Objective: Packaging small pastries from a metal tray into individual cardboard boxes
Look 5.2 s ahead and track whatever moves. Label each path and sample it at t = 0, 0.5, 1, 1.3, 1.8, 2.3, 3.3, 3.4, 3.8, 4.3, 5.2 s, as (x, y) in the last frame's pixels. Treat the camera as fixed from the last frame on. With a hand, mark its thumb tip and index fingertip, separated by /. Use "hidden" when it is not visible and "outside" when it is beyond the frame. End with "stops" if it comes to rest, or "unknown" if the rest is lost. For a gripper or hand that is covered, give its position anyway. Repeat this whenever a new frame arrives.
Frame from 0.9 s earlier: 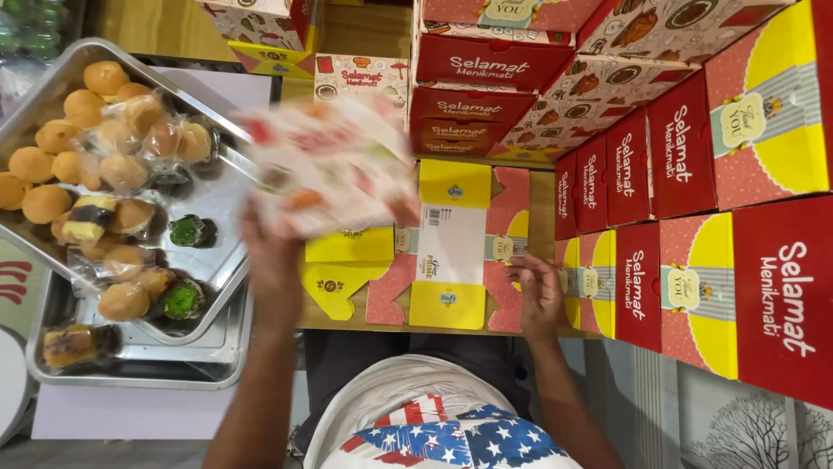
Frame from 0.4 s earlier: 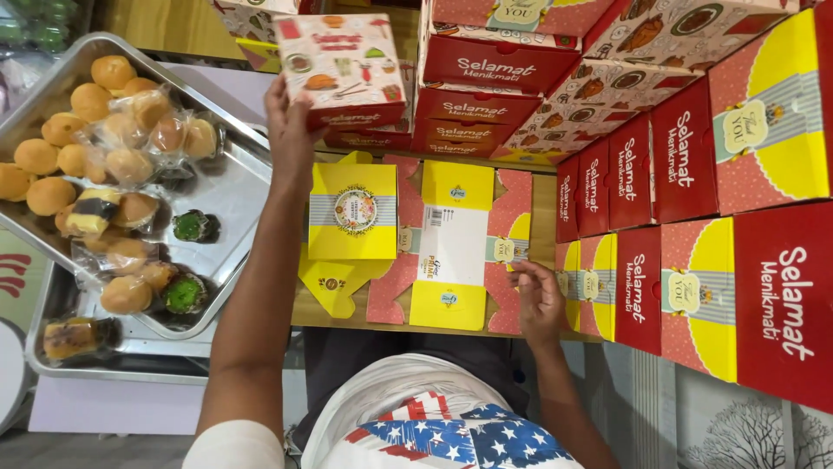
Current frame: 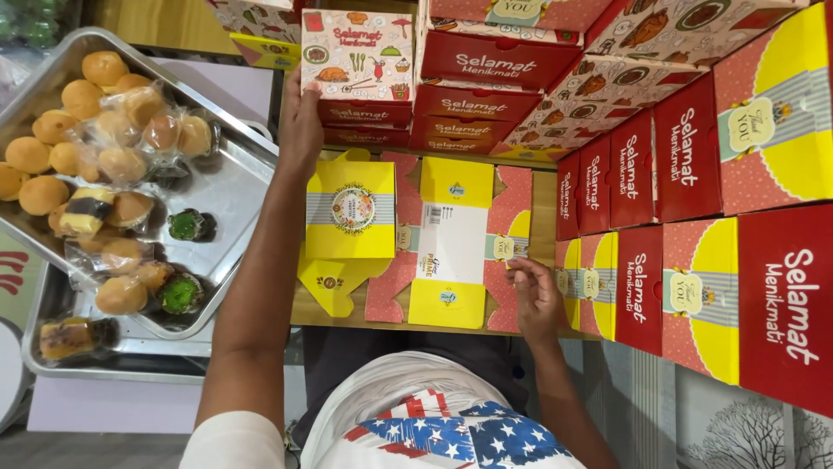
yellow lidded cardboard box: (351, 210) (351, 210) (355, 217) (415, 248) (442, 249) (440, 257) (439, 256) (440, 256) (440, 270) (441, 240) (423, 229)
left hand: (308, 82)/(304, 65) (313, 90)/(311, 68) (380, 231)/(353, 194) (427, 276)/(420, 233) (460, 291)/(453, 224) (456, 304)/(461, 232) (454, 305)/(460, 231) (454, 306)/(461, 231) (423, 247)/(423, 236) (379, 214)/(373, 183) (87, 145)/(90, 155)
right hand: (518, 275)/(517, 261) (517, 277)/(515, 263) (463, 283)/(455, 272) (453, 268)/(463, 241) (487, 265)/(495, 239) (474, 284)/(491, 256) (476, 287)/(486, 255) (477, 287)/(486, 254) (477, 290)/(486, 258) (481, 294)/(493, 268) (501, 286)/(515, 262)

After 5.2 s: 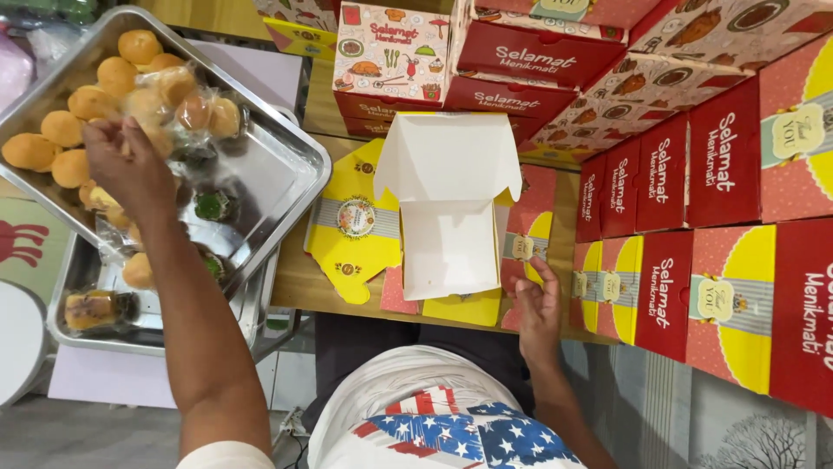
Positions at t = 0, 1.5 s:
plastic-wrapped round bun: (151, 141) (448, 266)
left hand: (125, 121)/(128, 131) (441, 234)/(459, 228)
right hand: (521, 283)/(536, 261) (469, 279)/(480, 246)

